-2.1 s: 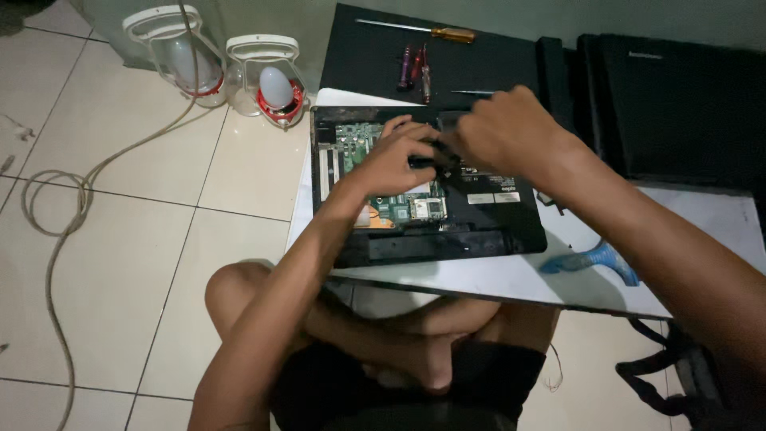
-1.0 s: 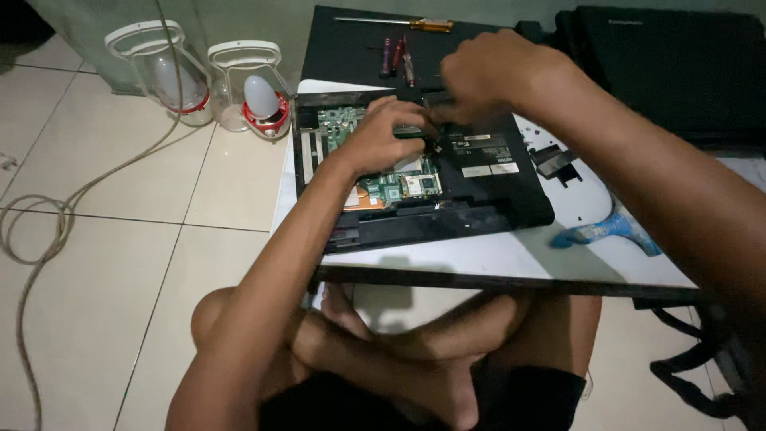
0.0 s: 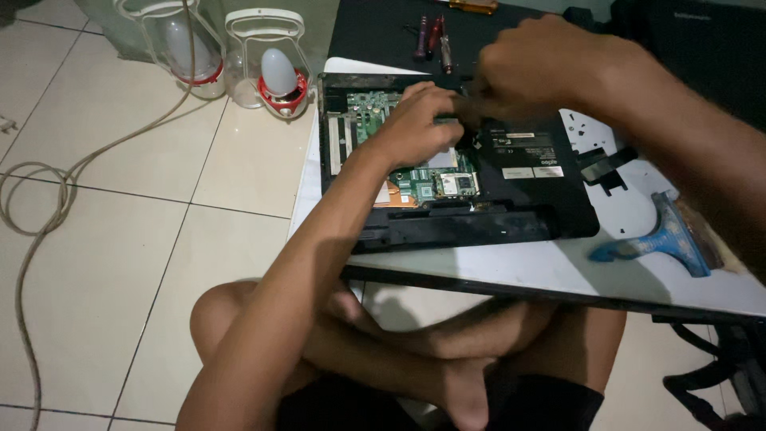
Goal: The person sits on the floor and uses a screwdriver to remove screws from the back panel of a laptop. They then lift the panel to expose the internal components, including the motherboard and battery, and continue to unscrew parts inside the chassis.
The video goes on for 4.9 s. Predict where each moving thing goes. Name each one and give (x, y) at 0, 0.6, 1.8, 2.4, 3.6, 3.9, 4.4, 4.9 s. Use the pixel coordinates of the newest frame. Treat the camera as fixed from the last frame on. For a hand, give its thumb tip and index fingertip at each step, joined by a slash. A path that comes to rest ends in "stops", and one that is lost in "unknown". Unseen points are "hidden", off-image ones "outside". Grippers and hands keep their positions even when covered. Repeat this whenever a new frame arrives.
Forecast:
blue and black screwdriver: (476, 102) (481, 110) (474, 108) (488, 91) (496, 94) (482, 97) (494, 94) (487, 111)
left hand: (458, 131)/(476, 118) (461, 134)/(475, 114) (469, 133)/(482, 119) (482, 143)/(481, 132) (485, 141)/(482, 140) (474, 137)/(474, 137) (485, 140)/(481, 140) (458, 130)/(466, 124)
right hand: (464, 105)/(504, 104) (508, 139)/(481, 109) (481, 126)/(492, 117) (484, 115)/(478, 110) (509, 115)/(490, 94) (475, 119)/(518, 109) (484, 130)/(520, 109) (499, 127)/(477, 104)

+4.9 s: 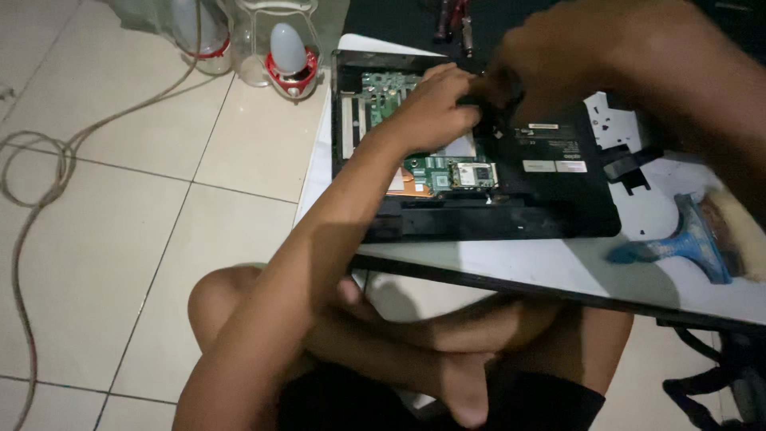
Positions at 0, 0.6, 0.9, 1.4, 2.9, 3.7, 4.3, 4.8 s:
left hand: (475, 116)/(483, 111) (476, 113)/(481, 71) (476, 126)/(480, 82) (481, 131)/(483, 82) (476, 127)/(466, 108) (475, 130)/(501, 109) (490, 136)/(484, 131) (510, 134)/(509, 118)
right hand: (520, 116)/(497, 89) (516, 123)/(529, 108) (521, 126)/(530, 111) (526, 113)/(517, 97) (509, 124)/(531, 127) (494, 114)/(546, 109) (503, 113)/(524, 106) (502, 106)/(528, 105)

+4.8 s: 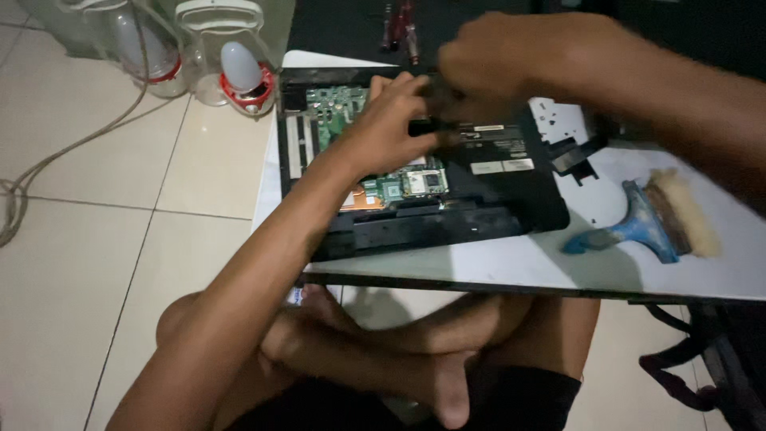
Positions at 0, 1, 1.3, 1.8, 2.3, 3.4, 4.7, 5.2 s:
black laptop with exposed motherboard: (419, 158) (423, 157) (425, 156) (423, 158) (420, 163) (430, 162) (417, 195) (416, 190)
blue and black screwdriver: (445, 96) (451, 102) (455, 104) (536, 33) (573, 84) (565, 85) (557, 94) (545, 138)
left hand: (458, 138)/(458, 122) (428, 135)/(424, 101) (428, 138)/(422, 93) (426, 122)/(420, 101) (422, 122)/(417, 101) (480, 216)/(490, 108) (488, 150)/(473, 120) (522, 254)/(516, 151)
right hand: (448, 112)/(473, 108) (454, 117)/(486, 108) (468, 119)/(454, 98) (523, 65)/(516, 33) (554, 95)/(561, 84) (556, 95)/(561, 94) (536, 108)/(530, 110) (527, 158)/(522, 167)

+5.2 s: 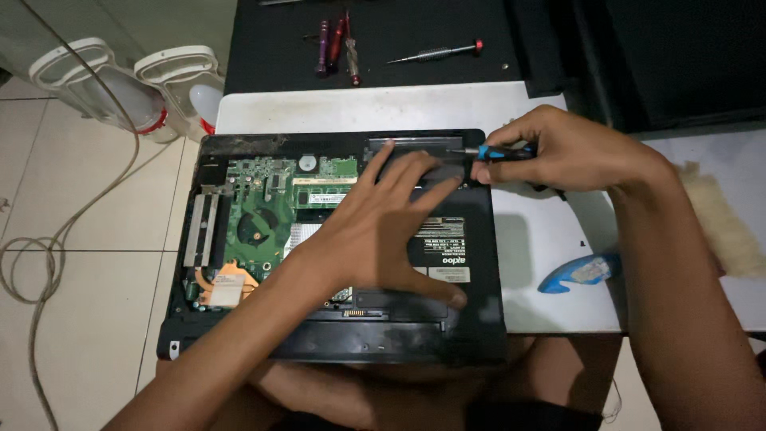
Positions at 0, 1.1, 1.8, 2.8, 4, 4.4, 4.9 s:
blue and black screwdriver: (498, 153) (558, 142) (500, 156) (494, 161) (502, 138) (497, 141) (493, 149)
left hand: (463, 306)/(460, 175) (489, 236)/(484, 140) (486, 240)/(478, 140) (464, 185)/(483, 167) (480, 178)/(488, 163) (479, 186)/(489, 162) (485, 223)/(486, 158)
right hand: (477, 180)/(479, 189) (530, 166)/(527, 158) (485, 180)/(484, 142) (475, 150)/(525, 148) (491, 167)/(510, 146) (485, 167)/(505, 154) (471, 174)/(513, 164)

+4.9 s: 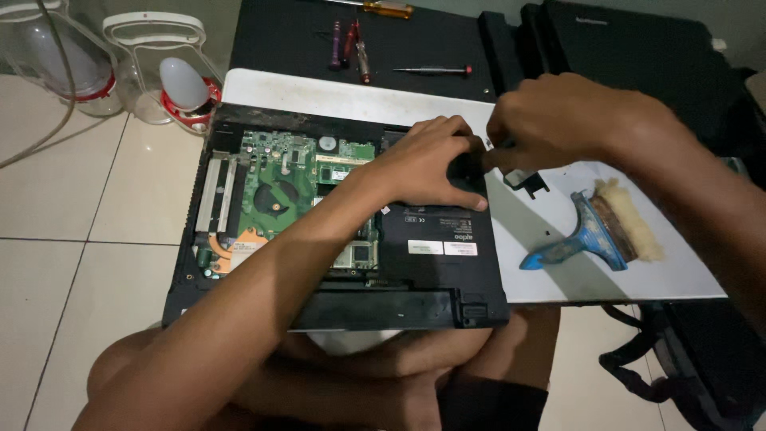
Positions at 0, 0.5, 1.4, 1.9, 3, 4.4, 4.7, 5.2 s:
left hand: (488, 209)/(482, 159) (486, 209)/(483, 154) (487, 210)/(483, 155) (486, 209)/(480, 157) (462, 166)/(482, 157) (467, 169)/(482, 160) (474, 181)/(480, 162) (472, 183)/(479, 160)
right hand: (483, 165)/(512, 161) (482, 162)/(507, 159) (510, 168)/(488, 156) (490, 158)/(479, 148) (494, 173)/(508, 163) (498, 179)/(499, 134) (501, 166)/(519, 158) (476, 156)/(527, 166)

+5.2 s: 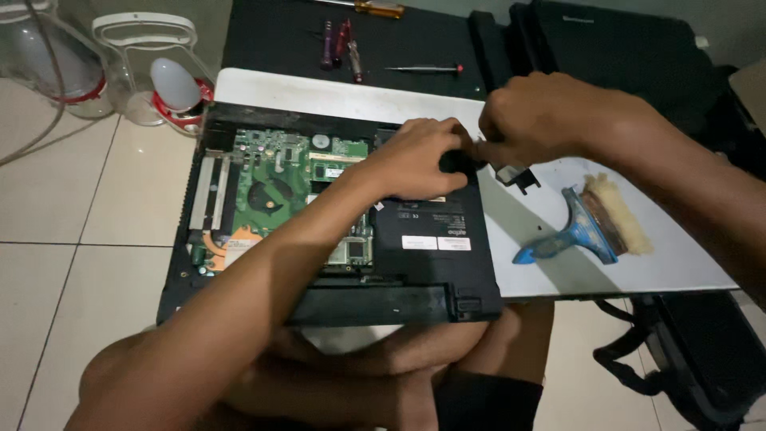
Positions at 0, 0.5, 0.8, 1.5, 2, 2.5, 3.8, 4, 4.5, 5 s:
black laptop with exposed motherboard: (336, 211) (335, 208) (342, 212) (343, 218) (356, 213) (358, 220) stops
blue and black screwdriver: (485, 146) (492, 144) (489, 151) (545, 62) (496, 122) (490, 124) (341, 82) (312, 84) (300, 85) (297, 87)
left hand: (464, 178)/(470, 156) (490, 217)/(471, 137) (494, 217)/(471, 139) (490, 208)/(462, 128) (488, 203)/(472, 129) (268, 201)/(163, 142) (280, 125)/(283, 109) (284, 129)/(279, 109) (283, 132)/(280, 119) (282, 128)/(280, 119)
right hand: (468, 151)/(518, 160) (488, 164)/(485, 135) (493, 170)/(467, 129) (559, 83)/(550, 50) (505, 134)/(498, 120) (489, 140)/(500, 127) (324, 109)/(315, 97) (297, 105)/(291, 104) (296, 117)/(292, 107) (296, 116)/(283, 107)

